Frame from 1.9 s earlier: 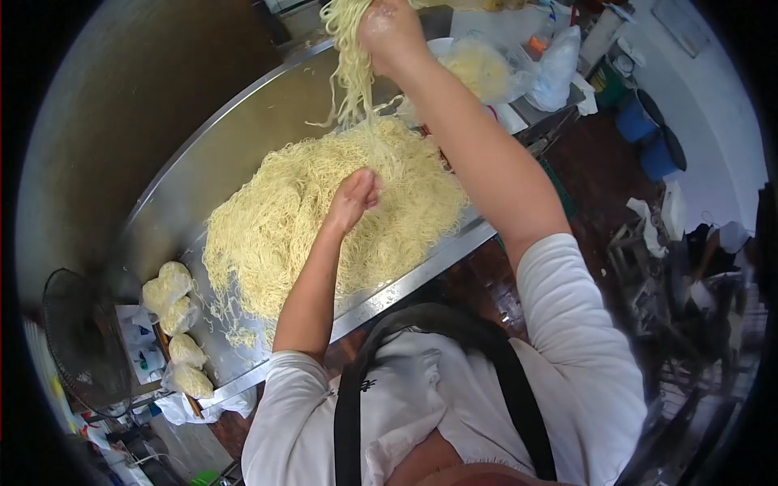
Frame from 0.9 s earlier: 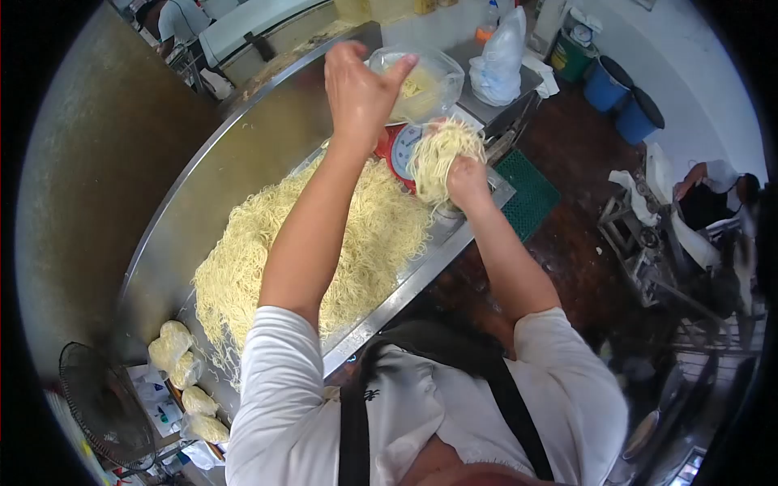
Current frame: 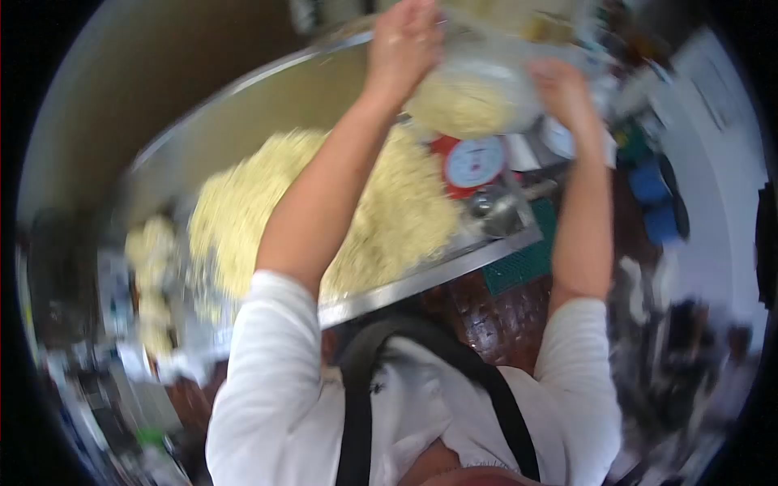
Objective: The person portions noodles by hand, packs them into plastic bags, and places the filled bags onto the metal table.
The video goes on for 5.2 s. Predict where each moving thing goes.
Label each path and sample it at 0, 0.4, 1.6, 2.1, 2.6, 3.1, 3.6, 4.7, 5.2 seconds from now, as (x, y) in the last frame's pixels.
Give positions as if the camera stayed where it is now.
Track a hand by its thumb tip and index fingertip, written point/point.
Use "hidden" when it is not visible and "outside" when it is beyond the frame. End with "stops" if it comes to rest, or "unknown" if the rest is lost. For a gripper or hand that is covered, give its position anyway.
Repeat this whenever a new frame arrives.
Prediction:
clear plastic bag of noodles: (468, 100) (239, 232) (145, 273) (140, 280) (135, 287) stops
clear plastic bag: hidden hidden hidden hidden (639, 69) (302, 320) (187, 350) (172, 302) (116, 218)
large handful of noodles: hidden hidden hidden hidden hidden hidden hidden (136, 205) (100, 222)
large pile of yellow noodles: (334, 213) (334, 213) (334, 213) (334, 213) (334, 213) (334, 213) (334, 213) (290, 232) (296, 222)
left hand: (430, 11)/(434, 25) (158, 204)/(170, 210) (155, 274)/(153, 270) (331, 242)/(329, 236) (390, 223)/(390, 222) (280, 298)/(275, 280) (166, 366)/(174, 364) (137, 298)/(144, 293) (98, 210)/(105, 211)
right hand: (534, 78)/(532, 70) (261, 206)/(253, 193) (331, 237)/(329, 226) (601, 106)/(612, 108) (628, 100)/(625, 93) (313, 335)/(296, 337) (218, 254)/(204, 249) (121, 171)/(121, 159) (78, 201)/(83, 181)

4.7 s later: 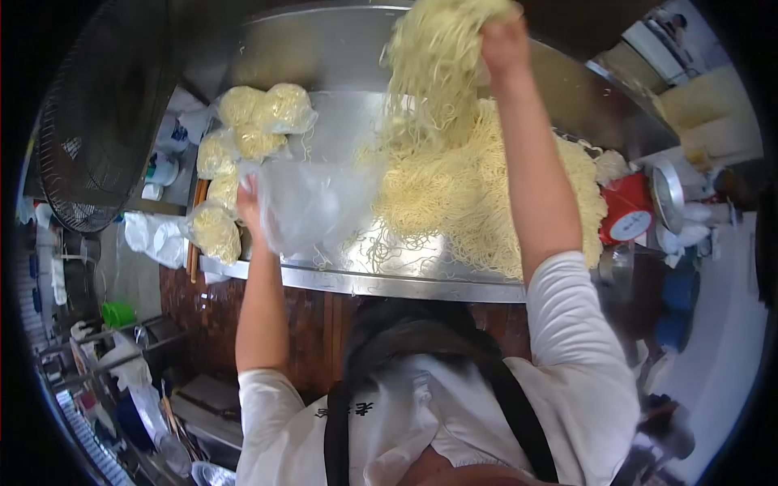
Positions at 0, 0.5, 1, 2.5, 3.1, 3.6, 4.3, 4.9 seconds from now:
clear plastic bag: (316, 204) (351, 44) (353, 167) (344, 174) (313, 177) (310, 190) (322, 191) (338, 192)
large handful of noodles: (438, 61) (465, 37) (362, 175) (340, 172) (331, 186) (310, 188) (331, 193) (339, 187)
large pile of yellow noodles: (486, 194) (490, 188) (490, 188) (490, 188) (482, 180) stops
left hand: (253, 175)/(266, 172) (326, 7)/(322, 20) (336, 201)/(337, 198) (377, 176)/(378, 160) (309, 182)/(315, 166) (334, 220)/(325, 199) (286, 168)/(292, 172) (340, 197)/(341, 191)
right hand: (476, 8)/outside outside (380, 186)/(371, 166) (405, 177)/(388, 154) (463, 101)/(456, 90) (373, 193)/(362, 177) (370, 184)/(355, 164) (423, 159)/(424, 158)

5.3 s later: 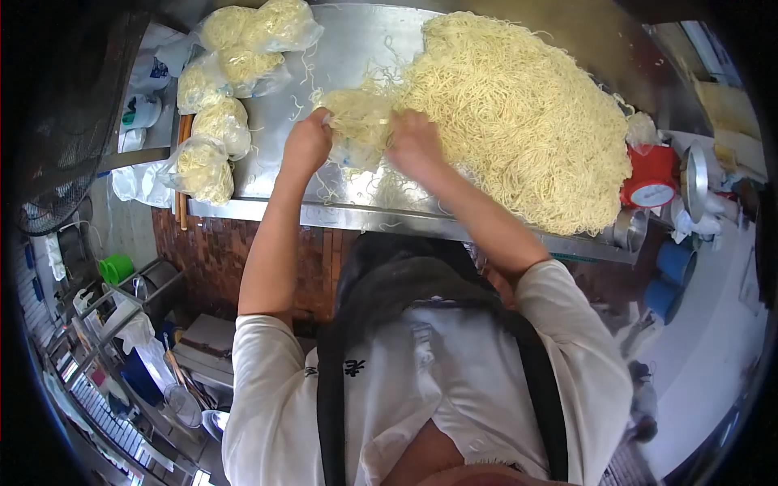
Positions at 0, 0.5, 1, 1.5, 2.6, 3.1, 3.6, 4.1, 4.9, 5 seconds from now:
clear plastic bag: (356, 125) (350, 124) (351, 124) (356, 122) (340, 143) (357, 156) (630, 175) (726, 208) (703, 193) (701, 191)
left hand: (326, 125)/(329, 117) (317, 132)/(323, 107) (308, 143)/(313, 108) (314, 109)/(322, 109) (311, 154)/(310, 139) (319, 163)/(312, 158) (702, 169)/(696, 159) unknown
right hand: (397, 140)/(392, 116) (440, 134)/(440, 136) (708, 81)/(699, 73) (395, 130)/(388, 107) (477, 84)/(498, 59) (409, 133)/(403, 126) (651, 206)/(670, 198) (580, 193)/(584, 172) (624, 258)/(627, 241) (625, 259)/(628, 241)

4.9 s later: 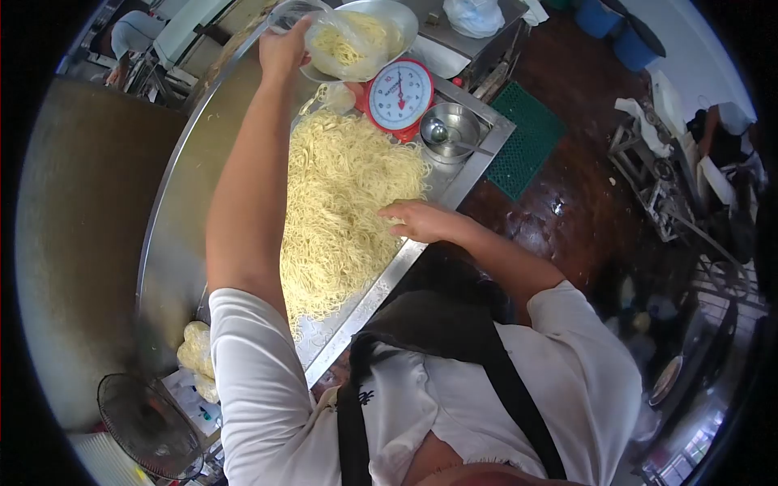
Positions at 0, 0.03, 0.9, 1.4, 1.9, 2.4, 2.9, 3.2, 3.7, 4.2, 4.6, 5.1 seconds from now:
clear plastic bag: (344, 41) (345, 42) (158, 322) (179, 360) stops
large pile of yellow noodles: (340, 207) (340, 207) (340, 207) (340, 207) (340, 207) (340, 207) (317, 224) (305, 238) stops
left hand: (308, 16)/(301, 29) (307, 18)/(301, 30) (101, 357)/(109, 347) (169, 365)/(171, 361) (225, 326)/(218, 329) (209, 303)/(212, 304) (241, 291)/(237, 279) (270, 342)/(259, 348) (247, 365)/(245, 367) (258, 327)/(254, 322) (237, 357)/(236, 370) (272, 335)/(270, 328)
right hand: (392, 231)/(380, 212) (393, 232)/(380, 213) (319, 288)/(309, 277) (283, 322)/(276, 312) (324, 321)/(320, 311) (319, 320)/(314, 312) (318, 320)/(313, 314) (319, 312)/(313, 305) (324, 308)/(317, 301) (317, 314)/(311, 309) (320, 320)/(314, 316) (338, 309)/(331, 303)

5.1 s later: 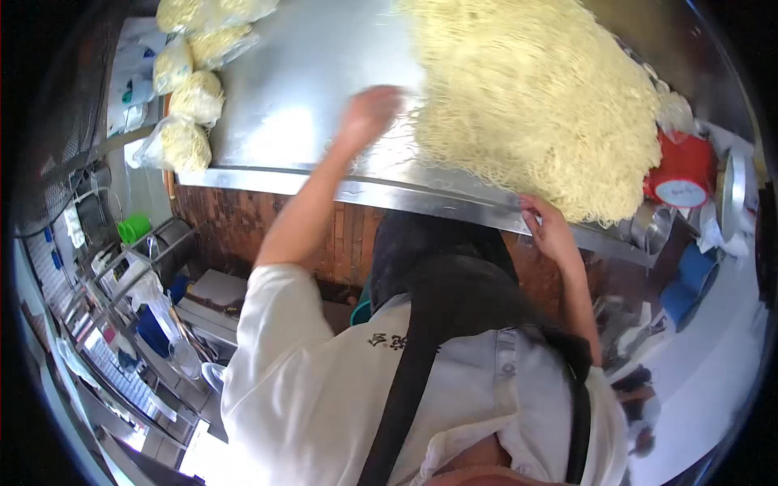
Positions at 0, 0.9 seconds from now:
large pile of yellow noodles: (535, 103) (550, 107)
left hand: (393, 110)/(397, 99) (478, 176)/(457, 148)
right hand: (526, 214)/(523, 198) (602, 203)/(617, 181)

